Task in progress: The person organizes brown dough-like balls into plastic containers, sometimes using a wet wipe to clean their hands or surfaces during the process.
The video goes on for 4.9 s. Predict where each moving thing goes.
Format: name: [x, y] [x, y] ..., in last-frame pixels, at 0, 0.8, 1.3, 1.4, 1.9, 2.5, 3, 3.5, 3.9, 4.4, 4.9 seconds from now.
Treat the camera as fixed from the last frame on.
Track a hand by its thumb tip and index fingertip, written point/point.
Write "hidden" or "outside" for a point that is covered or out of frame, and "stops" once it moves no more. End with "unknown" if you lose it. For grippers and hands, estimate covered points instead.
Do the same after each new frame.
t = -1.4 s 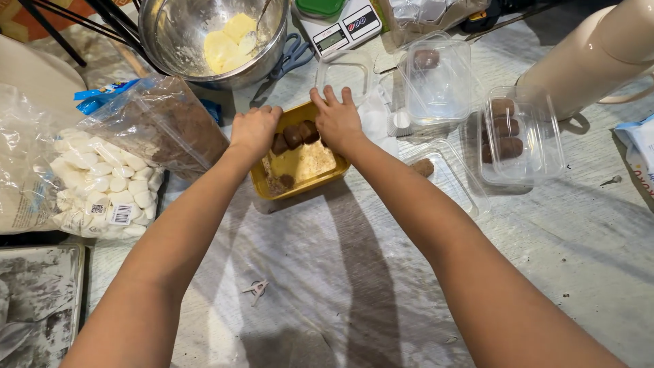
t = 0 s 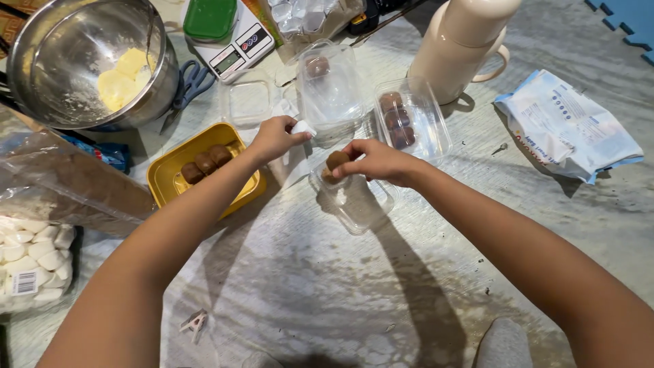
brown dough ball: [337, 160] [330, 134] [331, 137] [331, 138] [336, 135] [338, 134] stops
stack of white paper liners: [304, 130] [314, 153] [315, 147] stops
left hand: [309, 138]/[300, 130] [309, 144]/[307, 133] [305, 140]/[305, 134] [304, 140]/[305, 135] [300, 148]/[305, 140] [305, 145]/[309, 139] [312, 141]/[311, 131] [313, 143]/[311, 136] [312, 149]/[317, 139] [315, 148]/[310, 139] [303, 132]/[298, 125]
right hand: [338, 174]/[342, 163] [325, 142]/[330, 139] [326, 148]/[329, 142] [326, 149]/[330, 143] [331, 145]/[335, 140] [332, 145]/[336, 139] stops

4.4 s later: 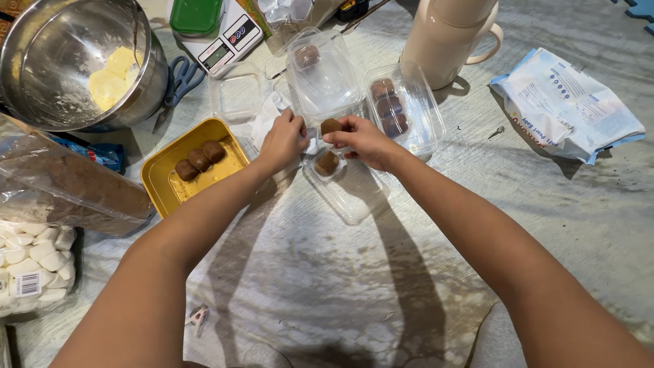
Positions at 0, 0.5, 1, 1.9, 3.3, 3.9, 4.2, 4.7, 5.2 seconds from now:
brown dough ball: [330, 127] [332, 130] [363, 144] [351, 183] [341, 171] [343, 177] [339, 174] [333, 173] [332, 167]
single white paper liner: hidden [285, 126] [355, 187] [343, 191] [336, 182] [335, 183] [335, 183] [334, 184] [329, 178]
left hand: [307, 143]/[301, 133] [293, 127]/[288, 120] [340, 182]/[335, 174] [336, 187]/[331, 187] [325, 173]/[327, 140] [331, 172]/[332, 135] [329, 169]/[329, 136] [303, 153]/[305, 141] [304, 148]/[316, 136]
right hand: [324, 138]/[329, 131] [327, 140]/[331, 134] [360, 158]/[361, 148] [350, 196]/[365, 175] [331, 182]/[349, 168] [336, 189]/[354, 173] [332, 185]/[349, 169] [342, 177]/[351, 163] [342, 171]/[350, 161]

